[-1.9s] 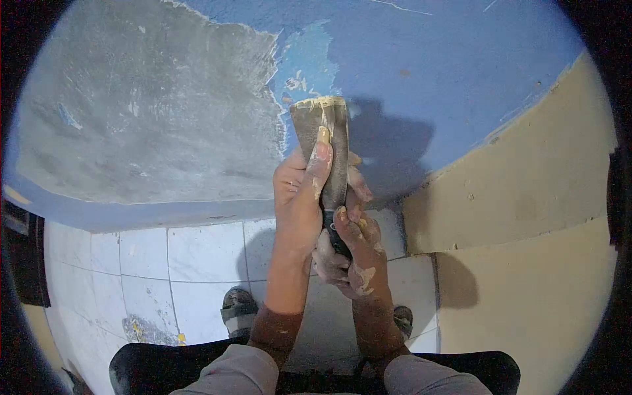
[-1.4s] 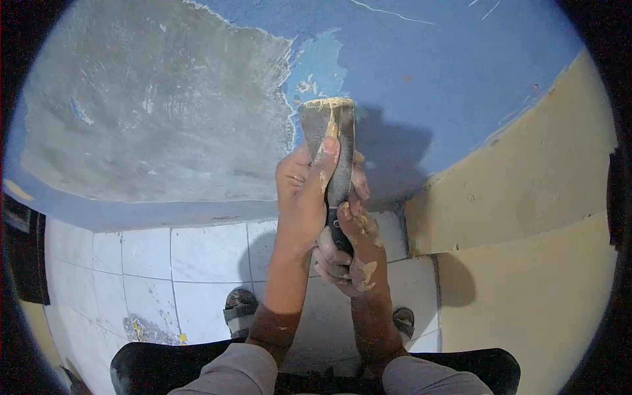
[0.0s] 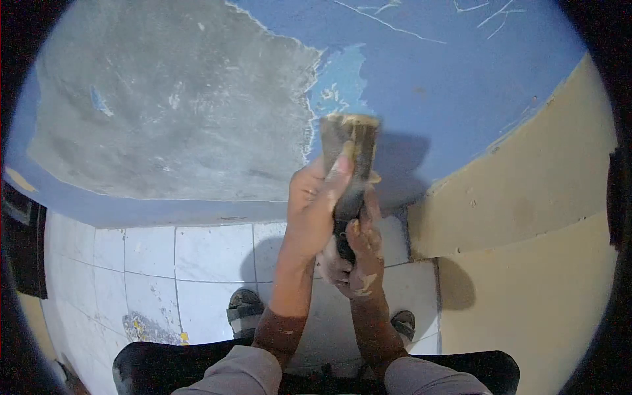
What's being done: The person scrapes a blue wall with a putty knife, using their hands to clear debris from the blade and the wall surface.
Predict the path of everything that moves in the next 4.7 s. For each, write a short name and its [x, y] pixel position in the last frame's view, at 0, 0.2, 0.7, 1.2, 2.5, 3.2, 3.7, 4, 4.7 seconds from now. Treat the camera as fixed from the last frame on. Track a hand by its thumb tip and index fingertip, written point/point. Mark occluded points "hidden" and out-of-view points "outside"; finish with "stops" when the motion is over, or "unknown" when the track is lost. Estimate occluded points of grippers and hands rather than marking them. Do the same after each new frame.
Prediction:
metal putty knife with black handle: [354, 180] [347, 178] [346, 172] [348, 163] [338, 174] [341, 174] [342, 175] [342, 174] [353, 221]
left hand: [345, 154]/[367, 163] [340, 154]/[361, 166] [345, 145]/[362, 163] [348, 133]/[363, 160] [339, 145]/[356, 173] [341, 144]/[356, 171] [341, 141]/[361, 170] [339, 141]/[361, 170] [306, 190]/[308, 188]
right hand: [349, 223]/[338, 206] [343, 216]/[331, 206] [350, 208]/[327, 230] [352, 199]/[322, 225] [343, 206]/[320, 233] [343, 208]/[326, 236] [351, 212]/[330, 239] [354, 209]/[326, 234] [388, 253]/[375, 239]

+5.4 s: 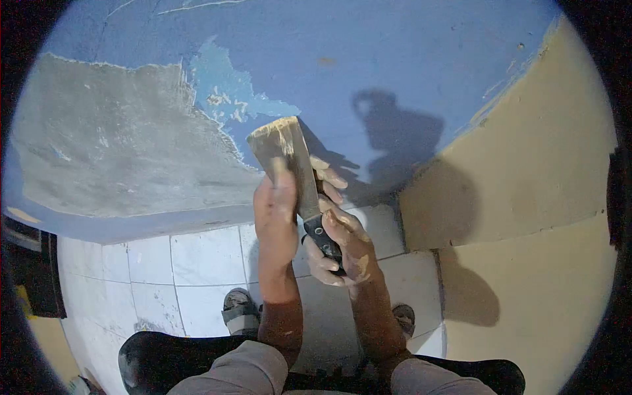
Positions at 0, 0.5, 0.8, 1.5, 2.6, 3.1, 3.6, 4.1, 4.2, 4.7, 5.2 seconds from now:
metal putty knife with black handle: [301, 188] [297, 176] [296, 174] [200, 198] [266, 172] [255, 174] [251, 176] [242, 171] [261, 135] [332, 188] [310, 166]
left hand: [278, 169]/[318, 163] [289, 156]/[309, 161] [293, 151]/[313, 157] [156, 172]/[197, 163] [260, 148]/[282, 152] [256, 145]/[274, 150] [250, 141]/[272, 154] [243, 135]/[262, 146] [259, 109]/[282, 128] [334, 169]/[359, 186] [291, 124]/[331, 153]
right hand: [326, 213]/[301, 204] [317, 212]/[307, 215] [320, 209]/[312, 221] [252, 244]/[237, 209] [291, 206]/[280, 209] [282, 211]/[275, 219] [275, 208]/[265, 223] [260, 202]/[242, 212] [278, 181]/[259, 174] [359, 214]/[339, 196] [308, 211]/[303, 224]

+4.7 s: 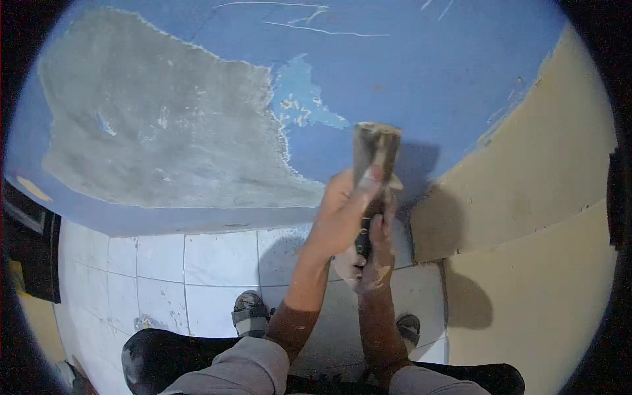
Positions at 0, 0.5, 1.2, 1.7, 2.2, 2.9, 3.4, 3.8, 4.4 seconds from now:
metal putty knife with black handle: [370, 188] [360, 166] [381, 130] [374, 157] [359, 105] [354, 136] [350, 177] [322, 178] [320, 170]
left hand: [380, 169]/[394, 185] [356, 132]/[379, 157] [380, 94]/[398, 127] [365, 125]/[392, 158] [327, 69]/[383, 112] [348, 98]/[371, 123] [349, 148]/[366, 172] [322, 150]/[338, 168] [325, 144]/[331, 157]
right hand: [388, 213]/[371, 198] [353, 204]/[347, 214] [382, 177]/[376, 189] [373, 198]/[372, 191] [367, 173]/[372, 168] [362, 187]/[358, 177] [353, 211]/[341, 201] [341, 204]/[318, 191] [337, 197]/[328, 210]

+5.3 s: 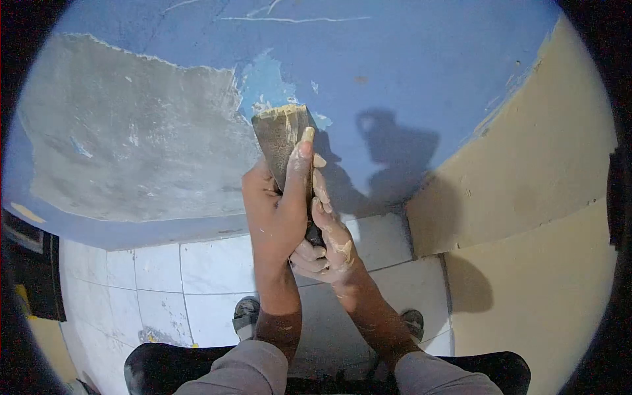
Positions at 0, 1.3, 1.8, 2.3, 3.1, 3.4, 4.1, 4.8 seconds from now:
metal putty knife with black handle: [294, 171] [312, 194] [312, 189] [324, 195] [314, 188] [313, 186] [311, 180] [304, 182]
left hand: [303, 148]/[314, 163] [294, 174]/[321, 186] [299, 166]/[321, 172] [305, 176]/[324, 177] [295, 166]/[323, 177] [294, 165]/[322, 176] [290, 154]/[320, 169] [287, 154]/[314, 169]
right hand: [318, 199]/[306, 223] [318, 230]/[313, 237] [322, 216]/[311, 223] [326, 220]/[329, 213] [323, 221]/[316, 224] [322, 216]/[311, 210] [321, 209]/[320, 218] [311, 215]/[307, 233]

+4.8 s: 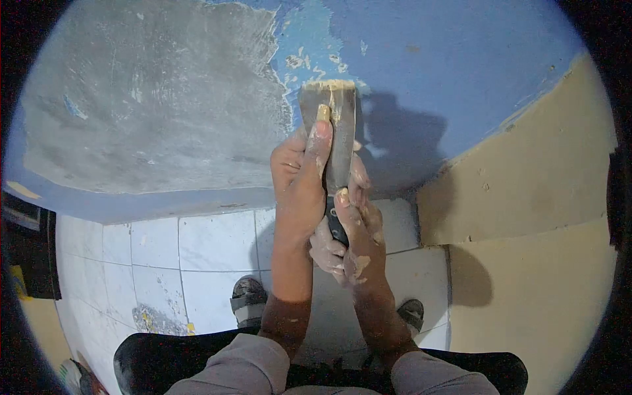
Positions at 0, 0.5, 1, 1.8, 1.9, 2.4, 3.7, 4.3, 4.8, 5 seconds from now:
metal putty knife with black handle: [336, 156] [341, 172] [331, 170] [333, 166] [332, 166] [326, 151] [321, 167] [319, 156] [312, 173] [312, 170]
left hand: [321, 120]/[347, 141] [327, 140]/[353, 154] [318, 142]/[344, 147] [318, 133]/[346, 156] [321, 134]/[344, 151] [312, 123]/[339, 136] [314, 135]/[332, 155] [308, 120]/[331, 145] [297, 141]/[321, 158] [304, 140]/[327, 161]
right hand: [338, 195]/[332, 215] [344, 203]/[335, 178] [332, 207]/[328, 174] [340, 200]/[324, 189] [341, 198]/[323, 200] [332, 192]/[322, 173] [326, 197]/[311, 208] [330, 189]/[308, 207] [313, 206]/[312, 171] [316, 201]/[305, 182]

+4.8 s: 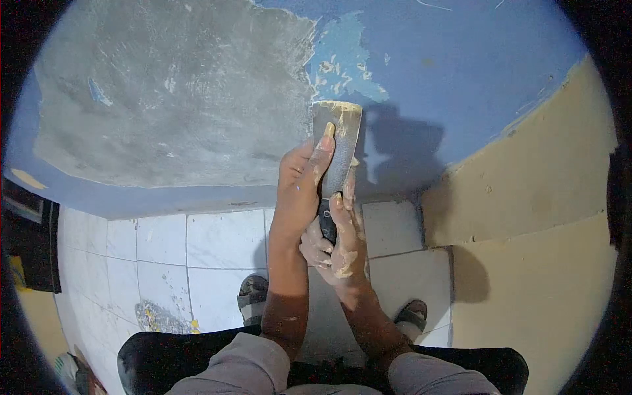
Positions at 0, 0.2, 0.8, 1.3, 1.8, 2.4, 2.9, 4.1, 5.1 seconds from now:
metal putty knife with black handle: [336, 168] [336, 165] [335, 176] [342, 170] [345, 167] [347, 166] [346, 176] [346, 169] [340, 169]
left hand: [325, 138]/[345, 154] [333, 137]/[351, 158] [332, 150]/[349, 162] [338, 143]/[352, 161] [342, 139]/[356, 154] [343, 136]/[357, 151] [342, 151]/[359, 165] [342, 136]/[356, 157] [341, 135]/[354, 158]
right hand: [337, 198]/[332, 168] [339, 194]/[327, 178] [338, 204]/[319, 189] [344, 198]/[324, 189] [350, 192]/[329, 190] [354, 188]/[332, 196] [346, 201]/[333, 181] [351, 200]/[326, 191] [352, 189]/[330, 208]

